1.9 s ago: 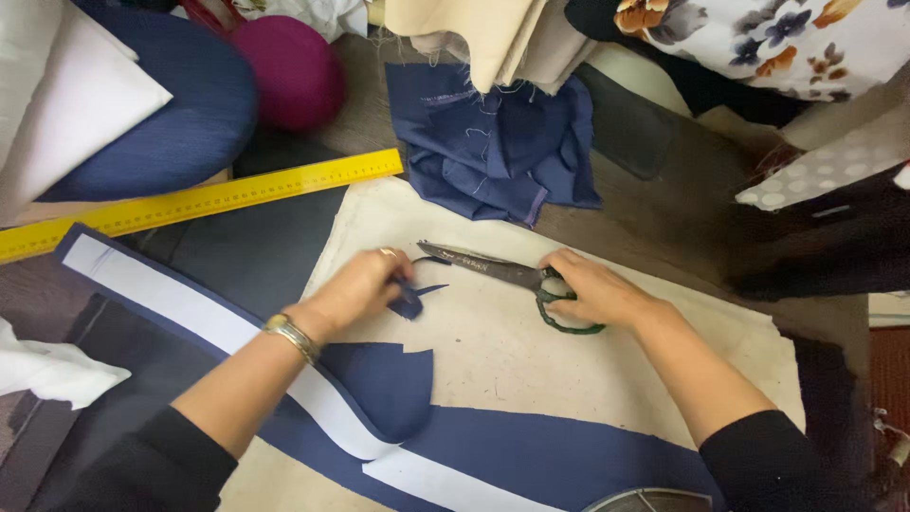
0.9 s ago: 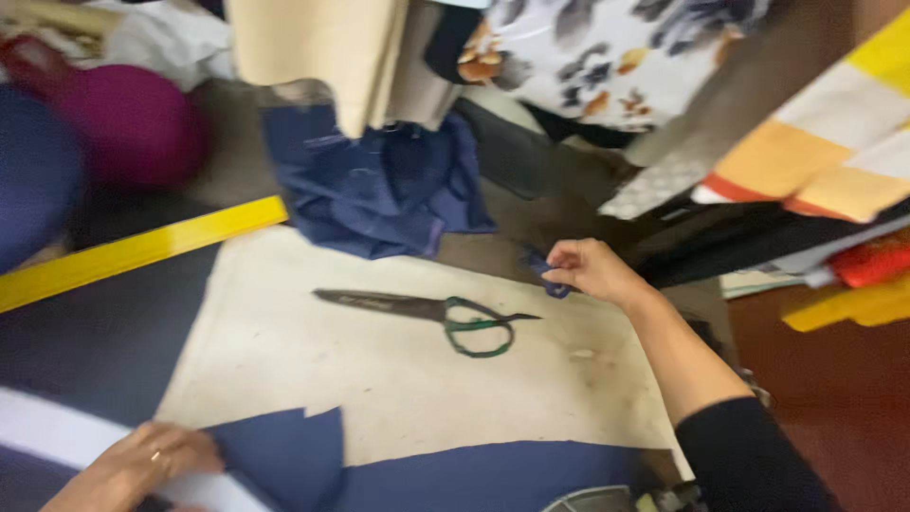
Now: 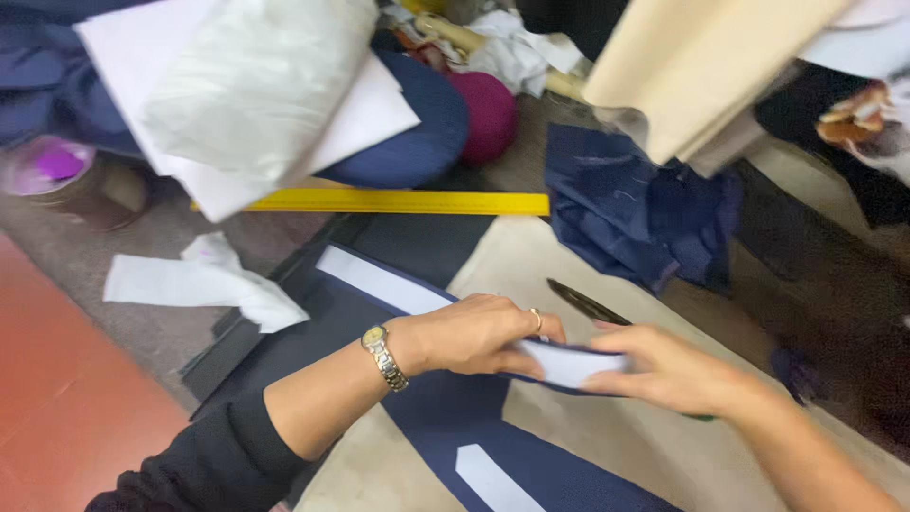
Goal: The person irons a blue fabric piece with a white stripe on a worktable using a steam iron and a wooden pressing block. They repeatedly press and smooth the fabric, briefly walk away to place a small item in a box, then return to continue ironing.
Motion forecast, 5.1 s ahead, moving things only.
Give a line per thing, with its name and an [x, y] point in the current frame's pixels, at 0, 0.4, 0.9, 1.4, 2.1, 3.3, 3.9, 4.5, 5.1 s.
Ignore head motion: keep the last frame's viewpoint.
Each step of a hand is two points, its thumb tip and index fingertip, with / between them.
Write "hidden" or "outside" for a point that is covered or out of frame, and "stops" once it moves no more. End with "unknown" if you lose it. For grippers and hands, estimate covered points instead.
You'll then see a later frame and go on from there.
narrow blue fabric band with white interfacing: [434, 304] [455, 335] [465, 254] stops
left hand: [544, 378]/[549, 350] [316, 328]/[297, 327] [285, 302]/[294, 299] [479, 499]/[493, 476] [425, 445]/[443, 431] [417, 437]/[440, 422] [417, 435]/[437, 422] [417, 435]/[435, 420] [416, 428]/[429, 407]
right hand: [583, 387]/[567, 367] [635, 390]/[642, 377] [620, 305]/[621, 291] outside outside outside outside outside outside

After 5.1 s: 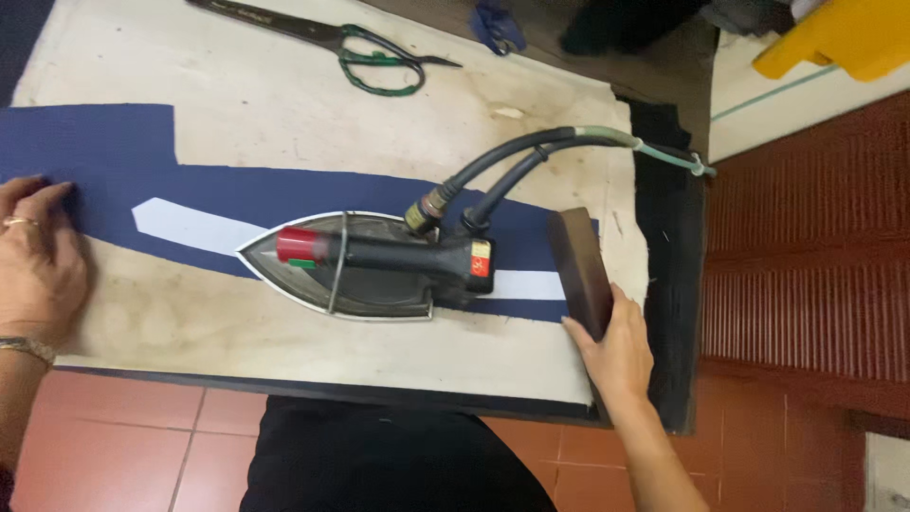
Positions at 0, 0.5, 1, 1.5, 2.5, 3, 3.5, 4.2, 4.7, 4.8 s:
wooden pressing block: [587, 292] [590, 300] [575, 290] [574, 288] [574, 289] [574, 289] [583, 291] [601, 268] [582, 282] [577, 285]
right hand: [567, 321]/[615, 286] [578, 327]/[589, 279] [557, 307]/[535, 274] [557, 306]/[535, 273] [557, 307]/[536, 274] [559, 306]/[537, 274] [578, 311]/[556, 278] [592, 294]/[589, 230] [565, 304]/[554, 254] [556, 307]/[544, 258]

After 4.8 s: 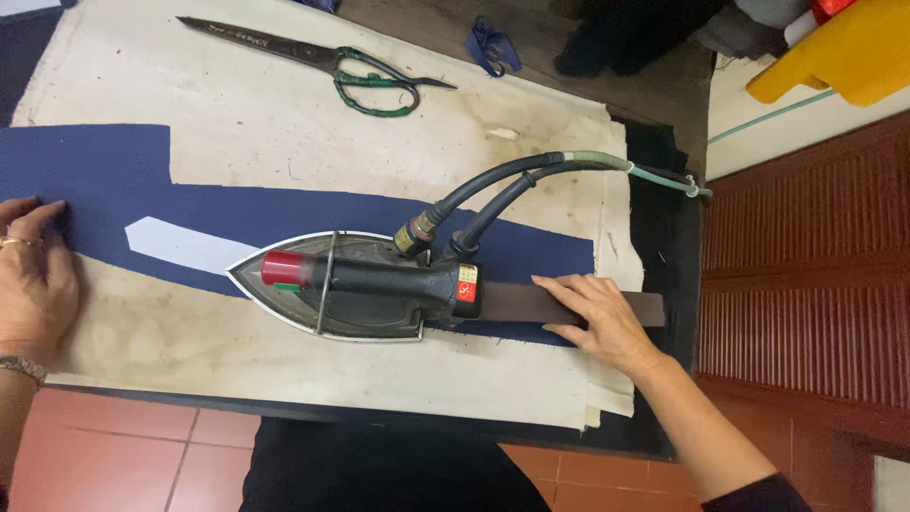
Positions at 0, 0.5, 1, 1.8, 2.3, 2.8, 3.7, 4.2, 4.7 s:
right hand: [546, 328]/[535, 280] [537, 333]/[525, 283] [543, 325]/[524, 299] [547, 326]/[526, 299] [552, 327]/[533, 303] [570, 333]/[553, 306] [564, 321]/[558, 269] [535, 335]/[528, 285] [543, 338]/[532, 289]

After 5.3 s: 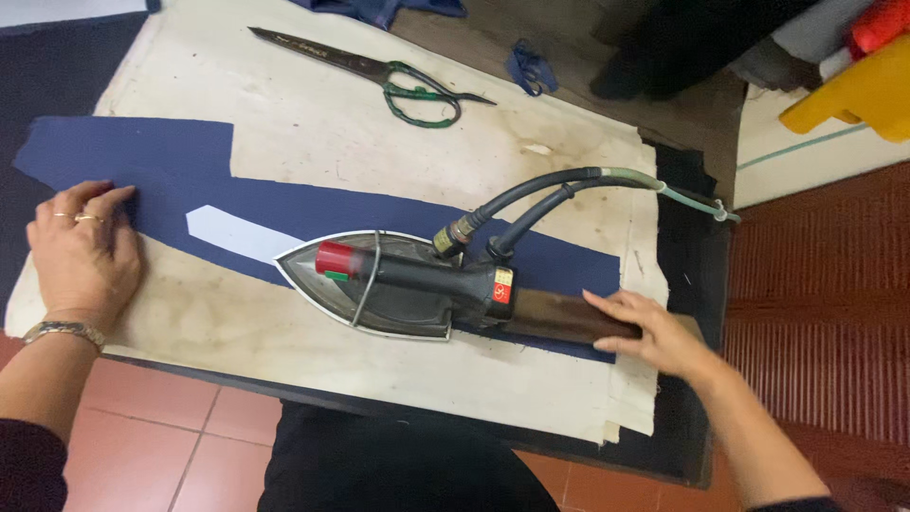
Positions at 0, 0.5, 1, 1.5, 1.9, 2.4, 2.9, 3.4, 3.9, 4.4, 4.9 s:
wooden pressing block: [600, 324] [601, 302] [588, 323] stops
left hand: [119, 217]/[131, 193] [119, 223]/[131, 194] [117, 212]/[131, 192] [118, 217]/[132, 192] [119, 219]/[132, 193] [123, 220]/[132, 192] [122, 220]/[134, 197] [115, 215]/[122, 189] [136, 218]/[141, 192] [214, 264]/[237, 237] [94, 208]/[109, 176]
right hand: [597, 347]/[583, 293] [587, 324]/[589, 284] [567, 342]/[565, 298] [564, 345]/[564, 294] [566, 345]/[565, 295] [576, 272]/[572, 254] [391, 301]/[406, 262] [409, 295]/[414, 291] [403, 307]/[411, 297] [408, 305]/[421, 297] [403, 301]/[419, 300]

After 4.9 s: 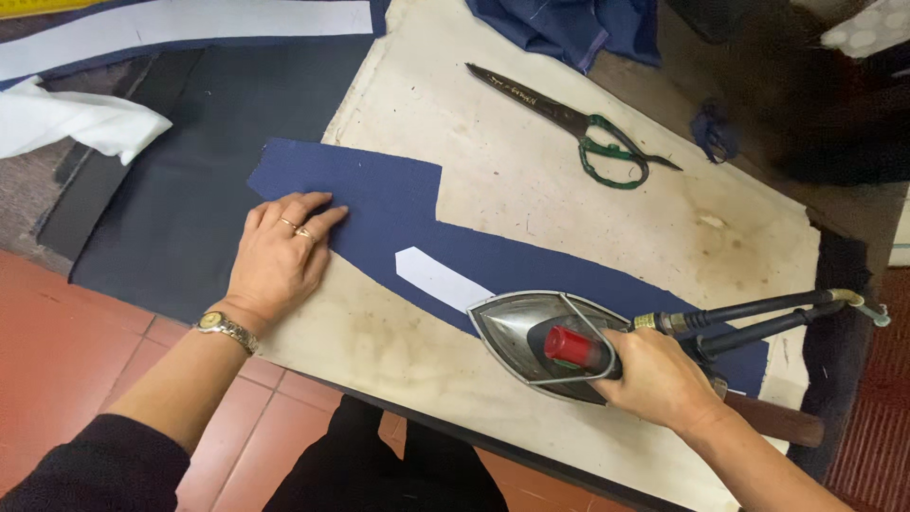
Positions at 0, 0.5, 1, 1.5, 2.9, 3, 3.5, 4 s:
steam iron: [586, 351] [582, 351] [585, 351] [542, 325] [517, 323] [515, 318] [518, 323] [517, 314]
wooden pressing block: [739, 410] [739, 410] [739, 410] [739, 410] [739, 410] [739, 410] [706, 400] [679, 388]
left hand: [322, 236]/[342, 210] [321, 232]/[340, 209] [320, 230]/[339, 207] [322, 232]/[339, 208] [508, 307]/[543, 276] [597, 302]/[630, 276] [598, 265]/[605, 251] [607, 246]/[572, 284]
right hand: [596, 374]/[610, 375] [596, 374]/[606, 373] [590, 373]/[608, 376] [539, 341]/[551, 341] [516, 336]/[522, 312] [529, 343]/[533, 306] [713, 431]/[719, 382] [664, 408]/[673, 361]

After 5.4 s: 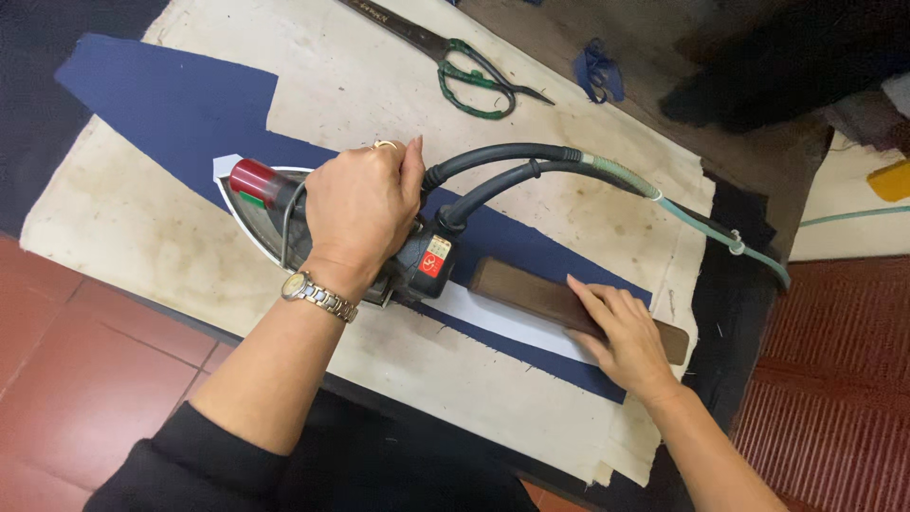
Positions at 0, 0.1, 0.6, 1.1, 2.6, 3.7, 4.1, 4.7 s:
wooden pressing block: [577, 311] [576, 312] [533, 329] [533, 330] [570, 310] [572, 347] [583, 311] [548, 335]
right hand: [572, 337]/[570, 282] [568, 333]/[569, 282] [518, 346]/[509, 305] [521, 346]/[508, 308] [561, 331]/[564, 277] [568, 366]/[564, 316] [574, 336]/[577, 283] [537, 352]/[526, 315]

